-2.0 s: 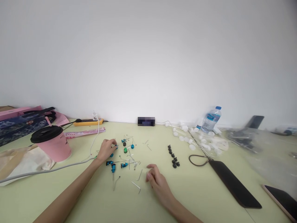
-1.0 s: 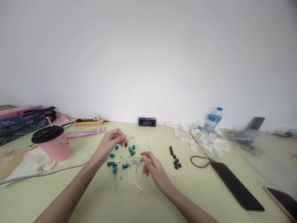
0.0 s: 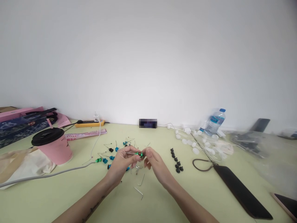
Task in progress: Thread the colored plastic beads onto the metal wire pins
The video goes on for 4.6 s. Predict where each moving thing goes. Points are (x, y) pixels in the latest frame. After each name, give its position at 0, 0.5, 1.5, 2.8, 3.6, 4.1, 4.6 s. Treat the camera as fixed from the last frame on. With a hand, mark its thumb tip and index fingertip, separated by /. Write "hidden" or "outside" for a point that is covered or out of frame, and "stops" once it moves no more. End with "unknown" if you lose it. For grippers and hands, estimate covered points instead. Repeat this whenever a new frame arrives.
green bead on wire pin: (140, 154) (141, 159) (140, 155) (139, 153) (139, 154) (124, 151) (122, 153)
black screw knob: (142, 156) (143, 156) (143, 157) (144, 155) hidden hidden (184, 183)
left hand: (142, 156)/(141, 154) (140, 155)/(140, 157) (140, 154)/(140, 154) (139, 153)/(139, 152) (138, 150)/(137, 154) (126, 152)/(127, 151) (120, 156)/(122, 156)
right hand: (146, 150)/(141, 160) (146, 153)/(143, 169) (145, 153)/(144, 157) (142, 160)/(146, 148) (142, 154)/(144, 160) (166, 161)/(163, 164) (186, 183)/(184, 182)

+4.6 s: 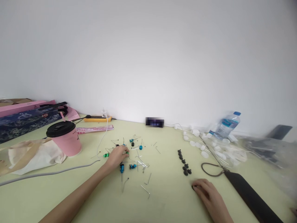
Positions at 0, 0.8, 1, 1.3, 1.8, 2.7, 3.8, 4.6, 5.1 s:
green bead on wire pin: (130, 151) (126, 153) stops
blue bead on wire pin: (133, 166) (133, 166) (135, 165) (137, 153) (157, 146) (154, 150) (150, 147) (152, 150) (153, 152)
left hand: (128, 154)/(129, 153) (131, 164)/(131, 162) (135, 166)/(135, 167) (138, 154)/(138, 154) (158, 147)/(157, 146) (153, 150)/(149, 151) (150, 146)/(147, 149) (151, 148)/(148, 151) (152, 149)/(149, 151)
right hand: (196, 188)/(194, 186) (147, 153)/(146, 152) (151, 158)/(149, 156) (156, 149)/(155, 150) (160, 145)/(159, 158) (156, 152)/(157, 152) (154, 153)/(156, 146) (157, 148)/(155, 151) (157, 147)/(153, 158)

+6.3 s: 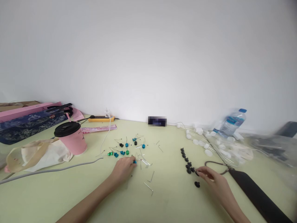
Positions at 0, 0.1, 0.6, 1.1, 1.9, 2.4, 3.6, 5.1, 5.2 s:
blue bead on wire pin: (122, 160) (122, 160) (121, 160) (123, 155) (147, 167) (144, 166) (137, 160) stops
black screw knob: hidden hidden hidden hidden hidden (147, 168) (141, 163) (139, 165) (139, 165)
left hand: (134, 164)/(134, 167) (135, 164)/(135, 164) (121, 161)/(124, 162) (126, 157)/(124, 154) (145, 165)/(146, 167) (144, 166)/(142, 165) (137, 161)/(137, 160) (135, 159)/(134, 162) (135, 159)/(134, 163)
right hand: (199, 171)/(198, 173) (198, 174)/(198, 176) (177, 169)/(174, 170) (143, 169)/(140, 183) (147, 168)/(151, 168) (146, 174)/(150, 160) (143, 201)/(142, 162) (137, 222)/(128, 202) (137, 216)/(134, 181)

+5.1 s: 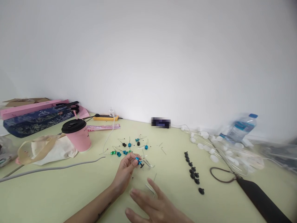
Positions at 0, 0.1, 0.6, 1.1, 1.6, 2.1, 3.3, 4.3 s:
blue bead on wire pin: (139, 160) (138, 160) (138, 160) (138, 160) (139, 161) (143, 166) (145, 168) (140, 164)
black screw knob: (142, 165) (142, 165) (141, 165) (141, 165) (144, 168) (147, 170) (149, 172) (157, 176)
left hand: (138, 159)/(137, 162) (138, 159)/(137, 163) (138, 159)/(137, 162) (138, 159)/(137, 162) (138, 159)/(138, 162) (143, 165)/(143, 164) (145, 167)/(145, 165) (138, 161)/(139, 161)
right hand: outside/(129, 202) (138, 217)/(136, 182) (140, 217)/(129, 207) (138, 217)/(131, 193) (140, 209)/(135, 185) (158, 164)/(148, 176) (153, 168)/(149, 173) (162, 178)/(157, 178)

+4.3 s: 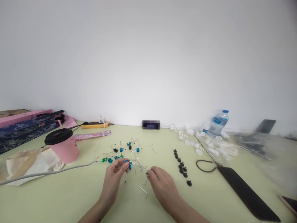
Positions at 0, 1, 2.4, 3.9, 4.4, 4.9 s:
blue bead on wire pin: (129, 165) (113, 167) stops
blue bead on wire pin: hidden (119, 172) (150, 159) stops
left hand: (129, 163)/(130, 163) (113, 171)/(113, 173) (145, 163)/(145, 165) stops
right hand: (152, 176)/(148, 177) (181, 181)/(176, 173) (154, 153)/(154, 167) (153, 158)/(151, 161) (153, 158)/(152, 150) (154, 152)/(153, 162)

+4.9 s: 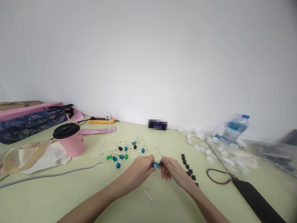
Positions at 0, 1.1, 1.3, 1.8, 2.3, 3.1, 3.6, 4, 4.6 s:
blue bead on wire pin: (155, 165) (134, 184) (134, 184) (129, 180) (131, 177) (132, 168) (141, 160) (153, 161) (119, 151)
black screw knob: (161, 164) (215, 201) (204, 195) (199, 192) (199, 192) (199, 192) (199, 192) hidden hidden
left hand: (154, 167)/(151, 170) (128, 183)/(131, 186) (125, 181)/(133, 181) (128, 173)/(132, 168) (134, 181)/(133, 173) (134, 169)/(137, 171) (146, 161)/(144, 159) (156, 161)/(155, 159) (120, 152)/(123, 148)
right hand: (163, 157)/(160, 167) (214, 202)/(209, 194) (208, 196)/(206, 198) (147, 210)/(146, 177) (139, 176)/(139, 159) (132, 163)/(135, 150) (152, 155)/(146, 168) (157, 155)/(153, 170) (148, 180)/(142, 182)

